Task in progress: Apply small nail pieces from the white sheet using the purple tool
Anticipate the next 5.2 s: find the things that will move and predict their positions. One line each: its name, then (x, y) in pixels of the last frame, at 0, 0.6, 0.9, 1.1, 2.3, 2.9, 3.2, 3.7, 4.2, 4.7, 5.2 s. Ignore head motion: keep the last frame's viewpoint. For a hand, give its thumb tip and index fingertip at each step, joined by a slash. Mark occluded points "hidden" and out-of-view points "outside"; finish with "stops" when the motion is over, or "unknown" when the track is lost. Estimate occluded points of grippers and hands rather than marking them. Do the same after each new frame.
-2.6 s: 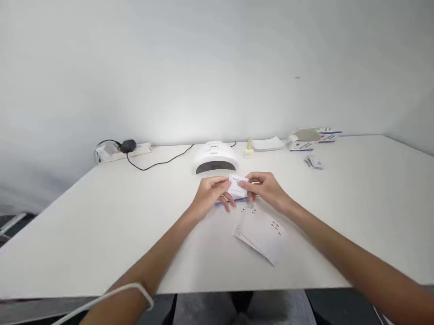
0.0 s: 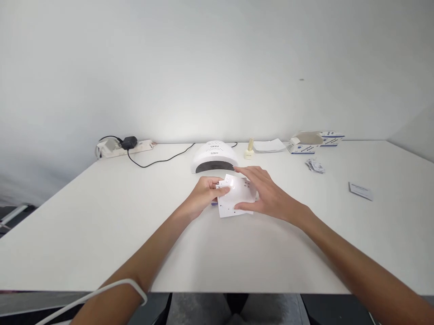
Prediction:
stack of white nail sticker sheets: (235, 196) (230, 204) (228, 180) (235, 183) (224, 202) (223, 203) (229, 202) (226, 206) (223, 206) (221, 209) (221, 213)
white sticker sheet with sparse decals: (237, 194) (230, 204) (230, 180) (236, 183) hidden hidden hidden hidden hidden hidden hidden
left hand: (234, 189)/(233, 192) (232, 196)/(228, 198) (225, 179)/(226, 176) (230, 184)/(231, 180) (233, 212)/(238, 201) (234, 211)/(242, 197) (235, 212)/(245, 198) (239, 208)/(245, 201) (239, 205)/(239, 204) (234, 201)/(237, 199) (241, 201)/(245, 207)
right hand: (237, 206)/(232, 171) (240, 214)/(219, 190) (248, 176)/(261, 156) (246, 175)/(239, 169) (223, 219)/(219, 178) (224, 219)/(217, 182) (233, 196)/(226, 183) (235, 190)/(236, 193) (233, 199)/(223, 181) (226, 221)/(217, 181) (234, 202)/(225, 182)

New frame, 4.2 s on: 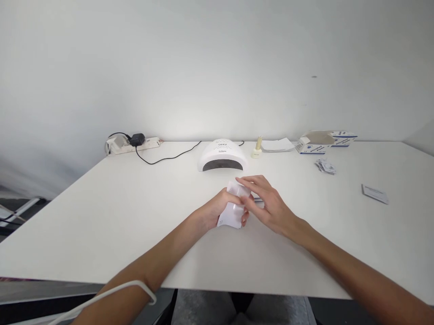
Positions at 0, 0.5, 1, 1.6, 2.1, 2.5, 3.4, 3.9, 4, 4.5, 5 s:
stack of white nail sticker sheets: (233, 205) (231, 208) (231, 213) (245, 181) (246, 199) (240, 194) (243, 195) (240, 193) (241, 193) (239, 193) (245, 192)
white sticker sheet with sparse decals: hidden hidden hidden (247, 180) (249, 198) (269, 181) (289, 181) stops
glossy white sticker sheet: hidden hidden hidden hidden hidden (240, 193) (244, 193) (265, 173) (267, 174) (265, 175) hidden
left hand: (249, 205)/(249, 204) (244, 200)/(247, 199) (252, 201)/(255, 207) (235, 174)/(247, 183) (242, 185)/(237, 192) (237, 182)/(232, 187) (239, 182)/(234, 189) (235, 182)/(234, 188) (236, 182)/(234, 188) (234, 182)/(231, 187) (238, 181)/(235, 184)
right hand: (243, 199)/(233, 180) (234, 221)/(228, 180) (244, 201)/(235, 181) (258, 180)/(262, 183) (251, 184)/(253, 187) (271, 169)/(271, 174) (253, 184)/(258, 192) (271, 167)/(279, 176) (272, 167)/(282, 177) (271, 167)/(281, 177) (254, 180)/(254, 192)

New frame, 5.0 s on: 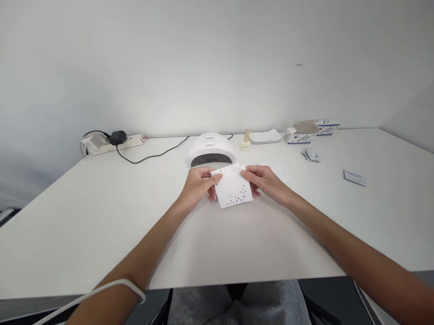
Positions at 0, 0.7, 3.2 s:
stack of white nail sticker sheets: (232, 186) (276, 172) (270, 162)
left hand: (226, 175)/(224, 178) (217, 172)/(217, 168) (249, 232)/(244, 235)
right hand: (241, 173)/(242, 185) (273, 162)/(283, 155) (220, 240)/(214, 214)

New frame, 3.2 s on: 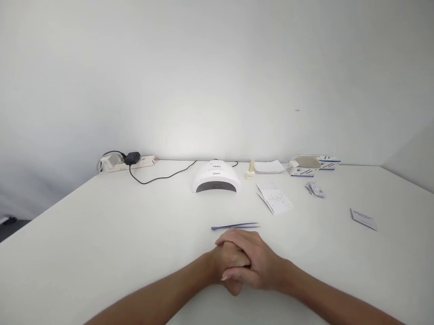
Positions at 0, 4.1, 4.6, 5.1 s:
left hand: (252, 274)/(247, 277) (250, 281)/(229, 268) (242, 271)/(232, 273) (245, 246)/(241, 247)
right hand: (223, 281)/(218, 250) (235, 260)/(216, 261) (238, 257)/(221, 262) (240, 251)/(224, 241)

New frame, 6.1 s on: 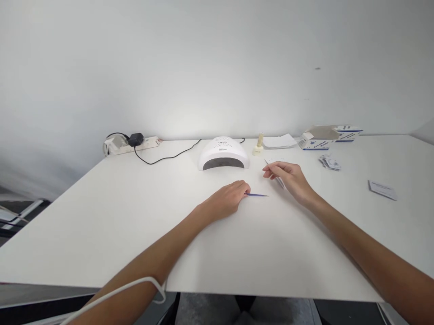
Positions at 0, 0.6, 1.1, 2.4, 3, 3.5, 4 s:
right hand: (269, 166)/(264, 174) (255, 204)/(252, 202) (252, 198)/(255, 206) (259, 180)/(257, 193) (258, 186)/(254, 193) stops

